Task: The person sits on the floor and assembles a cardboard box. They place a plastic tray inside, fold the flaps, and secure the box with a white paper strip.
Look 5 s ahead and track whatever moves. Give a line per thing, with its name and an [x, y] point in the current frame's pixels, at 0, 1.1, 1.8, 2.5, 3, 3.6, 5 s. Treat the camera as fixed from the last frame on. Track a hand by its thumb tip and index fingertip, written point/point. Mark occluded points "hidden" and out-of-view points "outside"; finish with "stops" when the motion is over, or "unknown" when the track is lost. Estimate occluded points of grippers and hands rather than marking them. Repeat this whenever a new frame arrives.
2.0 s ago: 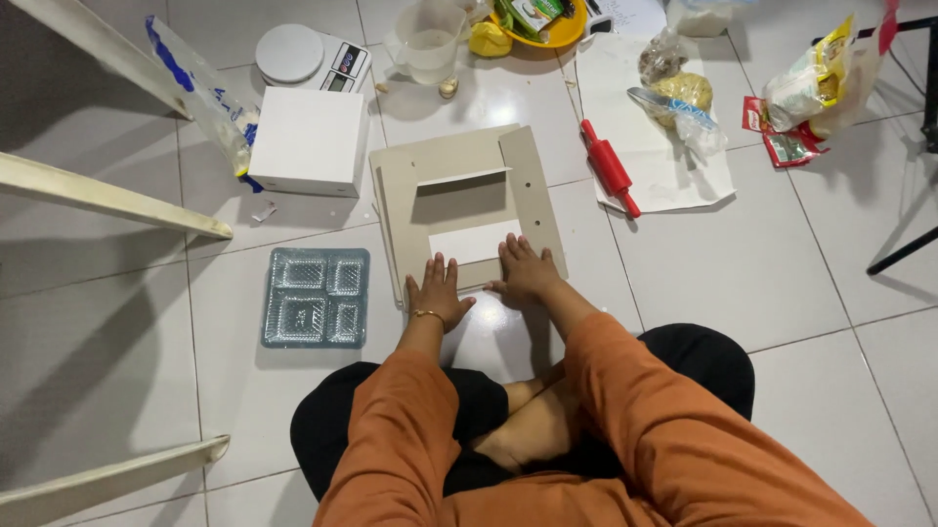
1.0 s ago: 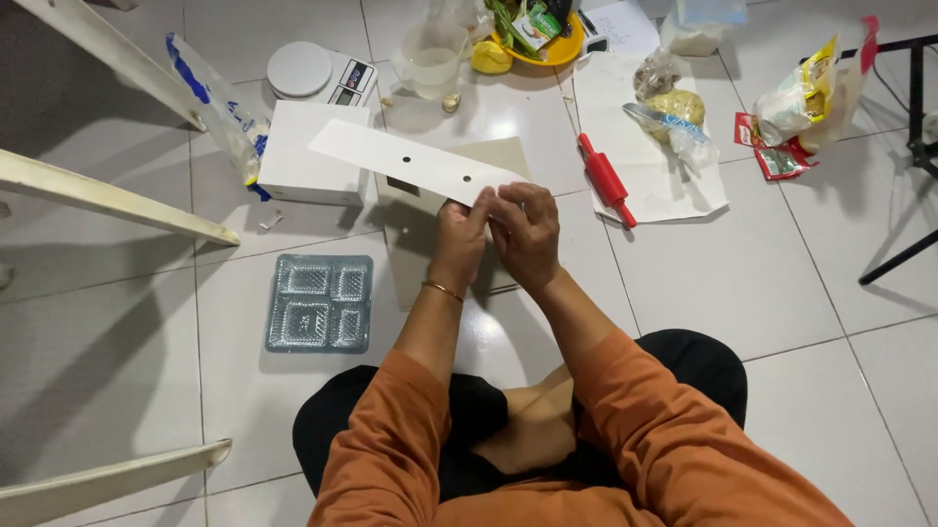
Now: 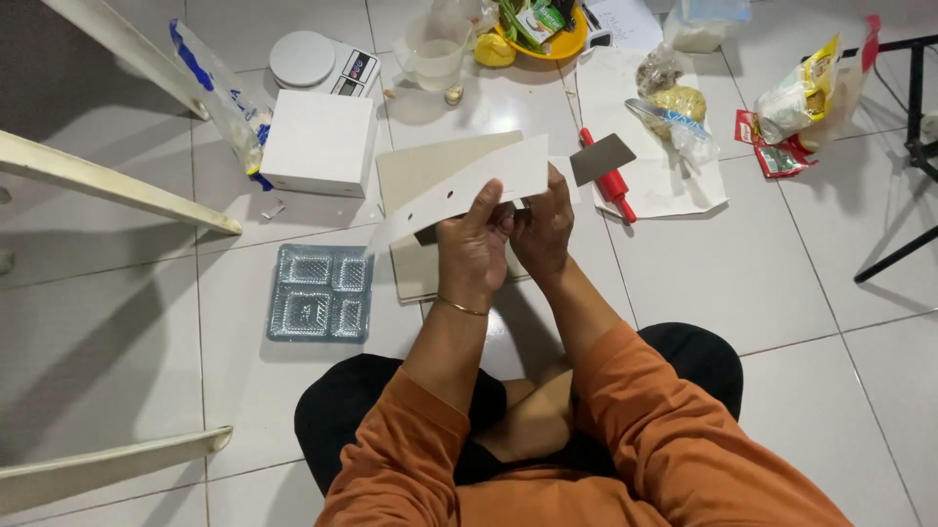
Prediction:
white and brown cardboard box blank with holes: [476, 190] [495, 213] [488, 203] [491, 153] [479, 156] [470, 181] [455, 180]
left hand: [501, 183]/[500, 197] [497, 166]/[490, 165] [508, 152]/[500, 145] [405, 115]/[415, 104] [429, 172]/[441, 148] [421, 159]/[441, 137] [302, 141]/[310, 151]
right hand: [511, 194]/[521, 189] [505, 186]/[505, 146] [511, 160]/[498, 153] [477, 226]/[467, 215] [485, 144]/[514, 77] [480, 160]/[475, 133] [572, 123]/[632, 67]

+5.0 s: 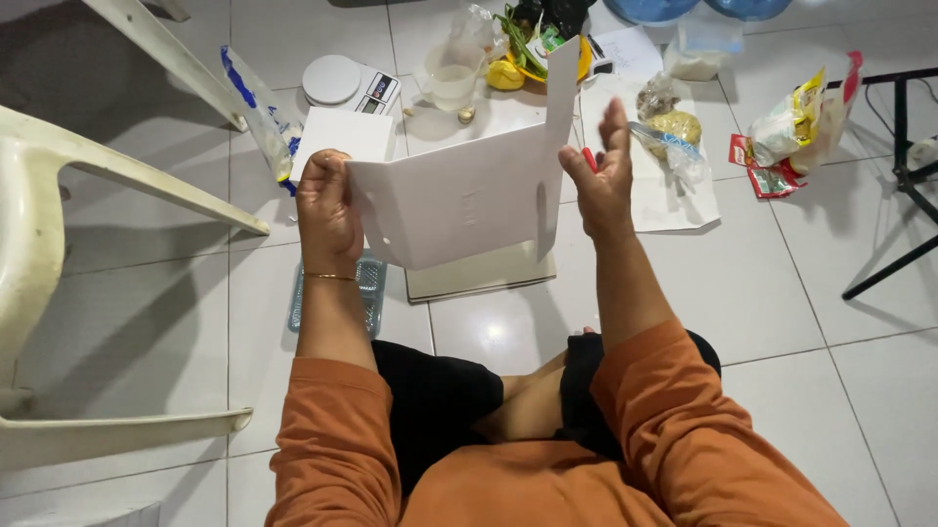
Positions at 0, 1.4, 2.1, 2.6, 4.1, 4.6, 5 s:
white and brown cardboard box blank with holes: [462, 193] [481, 207] [468, 165] [476, 157] [474, 205] [479, 212] [476, 221]
left hand: [332, 157]/[339, 166] [461, 173]/[466, 166] [385, 162]/[395, 168] [418, 198]/[367, 175] [468, 160]/[468, 160] [446, 166]/[448, 167] [433, 189]/[425, 179]
right hand: [564, 148]/[616, 101] [466, 164]/[474, 118] [495, 148]/[539, 106] [498, 139]/[525, 92] [475, 168]/[466, 170] [510, 140]/[481, 137] [495, 178]/[501, 177]

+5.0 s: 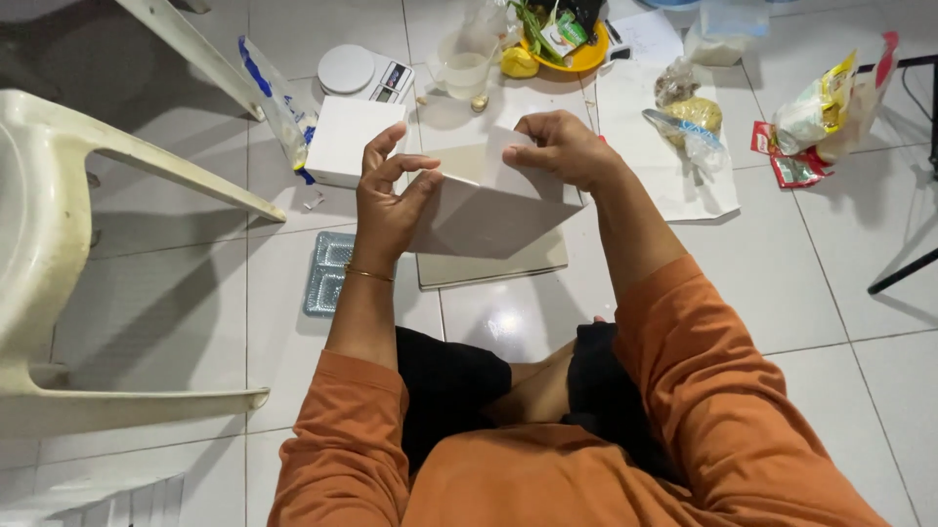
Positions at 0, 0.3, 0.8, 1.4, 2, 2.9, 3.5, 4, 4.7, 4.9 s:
white and brown cardboard box blank with holes: [484, 205] [487, 185] [488, 204] [467, 195] [488, 171] [426, 161] [424, 170] [420, 164] [416, 158] [412, 157]
left hand: [439, 172]/[431, 162] [429, 198]/[400, 165] [440, 200]/[442, 182] [456, 234]/[450, 227] [489, 219]/[488, 225] [475, 195]/[468, 195] [467, 199]/[464, 195] [463, 196]/[458, 191] stops
right hand: [503, 162]/[510, 161] [489, 171]/[494, 165] [476, 204]/[490, 208] [494, 188]/[511, 200] [508, 214]/[515, 184] [490, 181]/[486, 159] [474, 200]/[465, 170] [482, 186]/[467, 158] stops

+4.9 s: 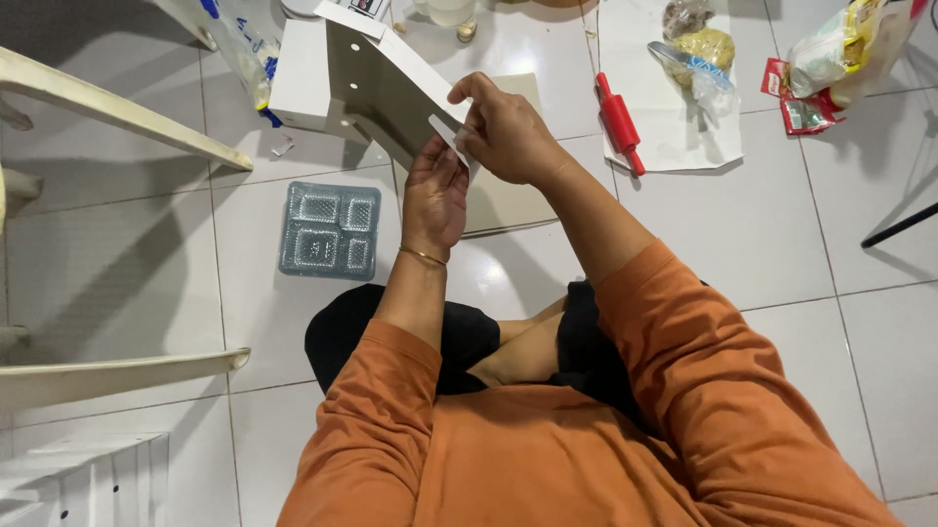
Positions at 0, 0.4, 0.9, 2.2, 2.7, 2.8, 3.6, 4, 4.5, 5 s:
white and brown cardboard box blank with holes: [393, 100] [384, 100] [389, 88] [367, 87] [365, 81] [365, 82] [364, 83] [361, 74] [371, 77] [358, 95]
left hand: [452, 154]/[448, 135] [454, 154]/[447, 127] [458, 148]/[450, 123] [454, 143]/[457, 129] [462, 144]/[454, 128] [459, 145]/[451, 128] [474, 142]/[461, 115] [467, 131]/[453, 116] [466, 131]/[454, 131] [453, 123]/[442, 107]
right hand: [470, 139]/[457, 107] [469, 137]/[456, 107] [471, 136]/[462, 109] [476, 131]/[461, 106] [470, 139]/[474, 130] [469, 133]/[471, 130] [476, 123]/[476, 112] [475, 127]/[469, 123] [477, 131]/[466, 127] [463, 123]/[461, 122]

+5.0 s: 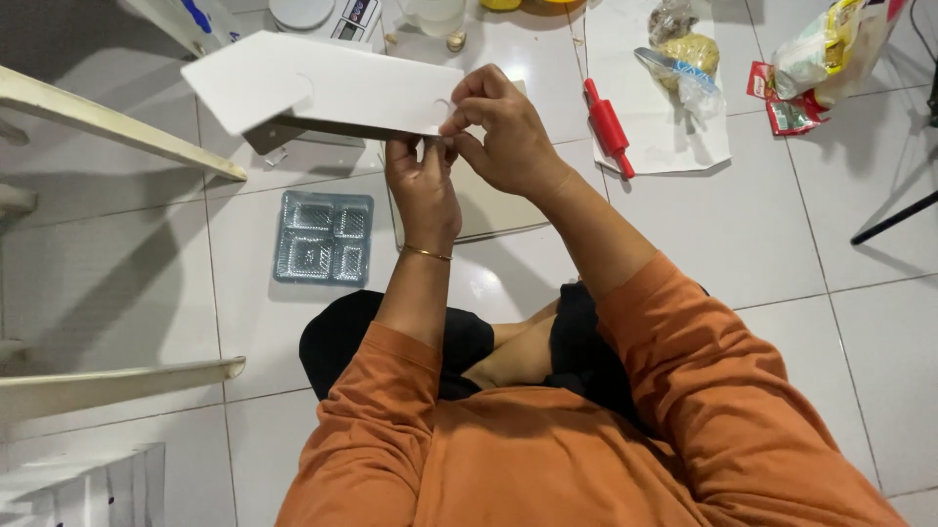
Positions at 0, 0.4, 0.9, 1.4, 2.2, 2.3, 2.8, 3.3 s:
white and brown cardboard box blank with holes: [344, 105] [377, 118] [427, 109] [464, 132] [447, 148] [447, 149] [447, 143] [449, 138]
left hand: [439, 131]/[428, 116] [440, 123]/[427, 114] [373, 121]/[389, 113] [423, 109]/[434, 115] [446, 148]/[445, 144] [456, 151]/[463, 151] [447, 142]/[438, 129] [452, 138]/[448, 128]
right hand: [449, 131]/[447, 130] [452, 146]/[460, 107] [498, 136]/[505, 72] [463, 135]/[475, 106] [479, 110]/[470, 107] [475, 117]/[468, 112] [466, 122]/[462, 122] [465, 119]/[471, 122]

